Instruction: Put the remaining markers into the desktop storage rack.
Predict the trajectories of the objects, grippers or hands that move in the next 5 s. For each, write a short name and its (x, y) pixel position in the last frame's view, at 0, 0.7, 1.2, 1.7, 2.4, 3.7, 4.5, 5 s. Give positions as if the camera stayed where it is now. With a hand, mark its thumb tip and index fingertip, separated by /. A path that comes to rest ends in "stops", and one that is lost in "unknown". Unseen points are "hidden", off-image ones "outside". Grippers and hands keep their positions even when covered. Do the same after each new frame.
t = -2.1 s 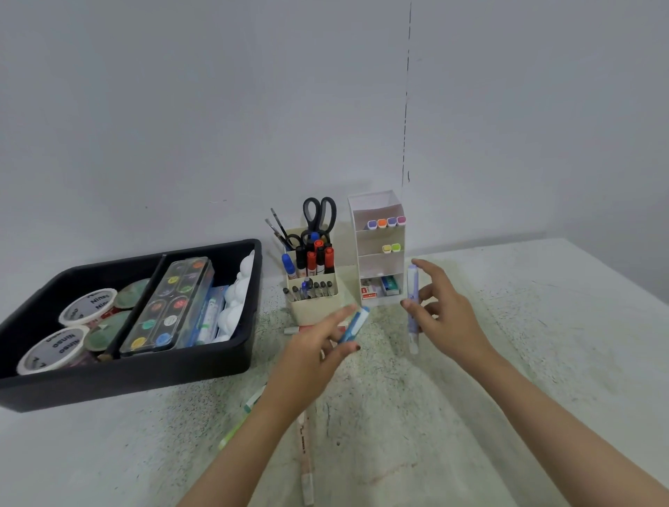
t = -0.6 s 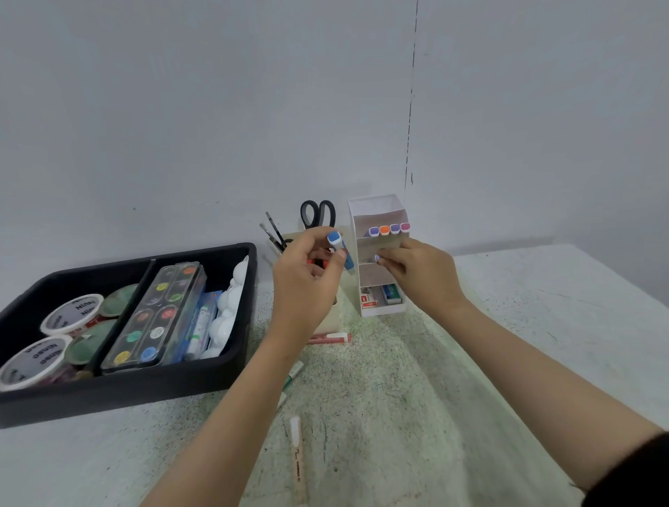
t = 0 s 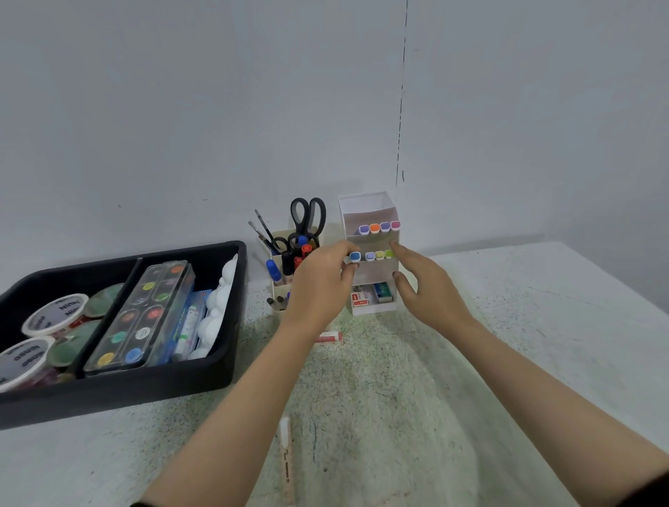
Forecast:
blue marker: (354, 257) (364, 256) stops
coral red marker: (323, 338) (323, 338) (323, 338) (323, 338) (333, 341) (407, 271) (389, 275) (393, 274)
beige marker: (287, 460) (287, 460) (287, 460) (287, 460) (287, 460) (317, 370) (363, 275) (374, 273)
left hand: (352, 257)/(356, 248) (355, 258)/(359, 254) (354, 262)/(363, 253) (365, 259)/(366, 248) (335, 339)/(347, 318) (320, 368)/(327, 355) (365, 280)/(369, 269) (371, 275)/(375, 263)
right hand: (397, 272)/(390, 242) (396, 274)/(402, 232) (394, 274)/(402, 232) (394, 276)/(403, 232) (388, 321)/(378, 316) (419, 269)/(412, 258) (394, 285)/(393, 275) (411, 295)/(405, 272)

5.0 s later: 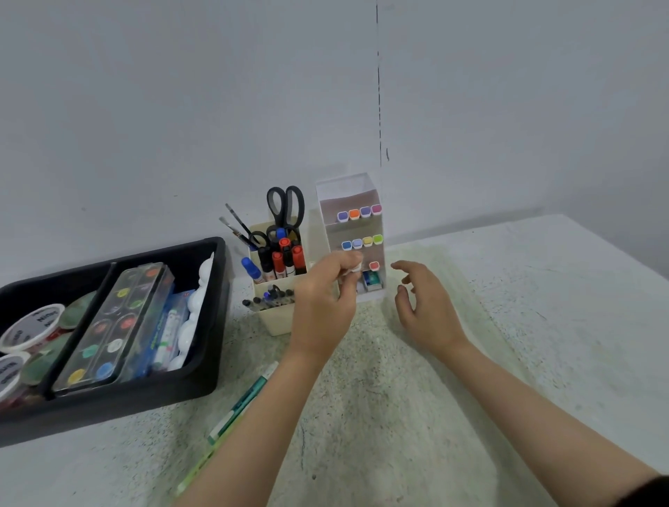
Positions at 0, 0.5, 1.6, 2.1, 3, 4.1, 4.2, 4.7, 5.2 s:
beige marker: (354, 268) (366, 268) (371, 267) stops
teal marker: (244, 401) (244, 401) (244, 401) (230, 393) (241, 409) (322, 304) (328, 283) (341, 263) (342, 267)
lime green marker: (206, 460) (206, 460) (206, 460) (240, 418) (247, 433) (383, 321) (382, 306) (371, 264) (362, 272)
left hand: (353, 269)/(356, 257) (363, 268)/(367, 265) (352, 305)/(362, 276) (229, 445)/(232, 413) (203, 464)/(207, 443) (299, 313)/(299, 299) (310, 291)/(308, 272) (331, 272)/(337, 255) (332, 274)/(339, 259)
right hand: (400, 285)/(392, 261) (382, 288)/(388, 236) (396, 309)/(395, 275) (294, 399)/(268, 371) (254, 448)/(238, 425) (373, 304)/(377, 304) (372, 288)/(382, 279) (359, 272)/(372, 262) (361, 284)/(363, 273)

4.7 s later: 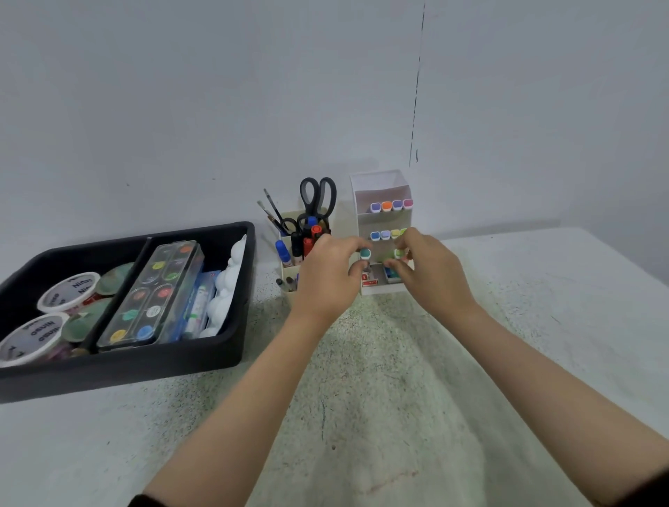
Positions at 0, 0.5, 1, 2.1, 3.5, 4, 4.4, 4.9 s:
teal marker: (365, 254) (364, 256) (366, 257) hidden (380, 258) stops
lime green marker: (398, 254) (388, 262) (382, 260) (389, 259) stops
left hand: (363, 256)/(370, 241) (363, 259)/(370, 246) (364, 259)/(370, 246) (362, 252)/(373, 262) (381, 262)/(380, 257) (379, 264)/(380, 257) (376, 277)/(375, 252) (369, 382)/(381, 363)
right hand: (388, 260)/(402, 251) (386, 273)/(390, 262) (392, 272)/(388, 261) (410, 239)/(404, 224) (416, 243)/(426, 207) (413, 244)/(421, 208) (416, 257)/(425, 219) (445, 355)/(428, 336)

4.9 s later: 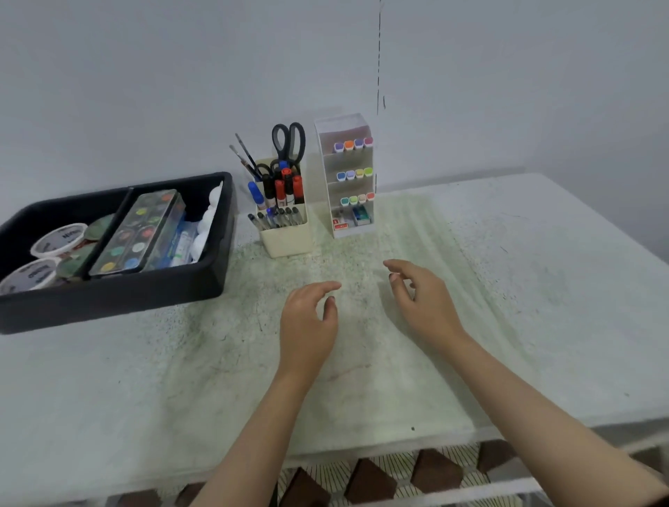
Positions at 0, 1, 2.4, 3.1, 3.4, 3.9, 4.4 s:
pale lilac marker: hidden outside outside outside outside outside (384, 387)
left hand: (329, 298)/(339, 283) (376, 456)/(400, 466) outside outside outside outside (323, 319)/(339, 309)
right hand: (395, 275)/(383, 261) outside outside outside outside outside (406, 368)/(389, 346)

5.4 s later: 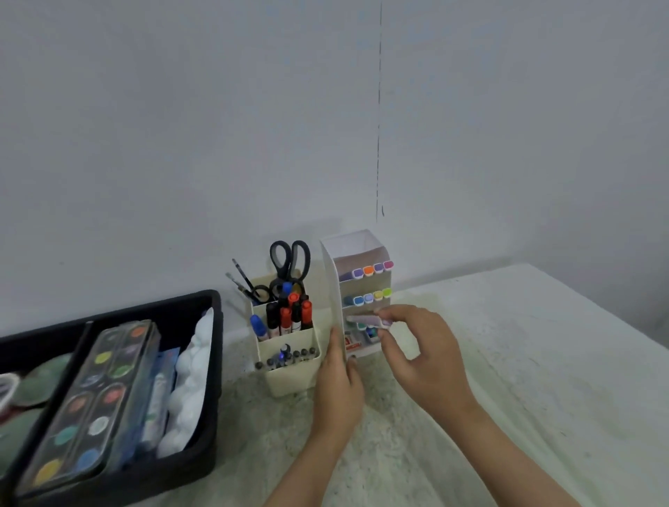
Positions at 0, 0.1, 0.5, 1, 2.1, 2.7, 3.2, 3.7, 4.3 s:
pale lilac marker: (368, 320) (369, 321) (367, 324) (360, 328) (351, 328) stops
left hand: (352, 357)/(333, 319) (353, 354)/(336, 310) (346, 353)/(345, 303) (350, 347)/(351, 298) (354, 354)/(351, 300) (356, 355)/(344, 299) (357, 360)/(331, 310) (350, 369)/(334, 317) (163, 498)/(175, 473)
right hand: (382, 327)/(379, 312) (380, 327)/(375, 314) (374, 331)/(368, 322) (365, 328)/(360, 319) (356, 324)/(350, 317) (387, 317)/(395, 291) (377, 326)/(387, 287) (379, 332)/(394, 290) (324, 402)/(315, 380)

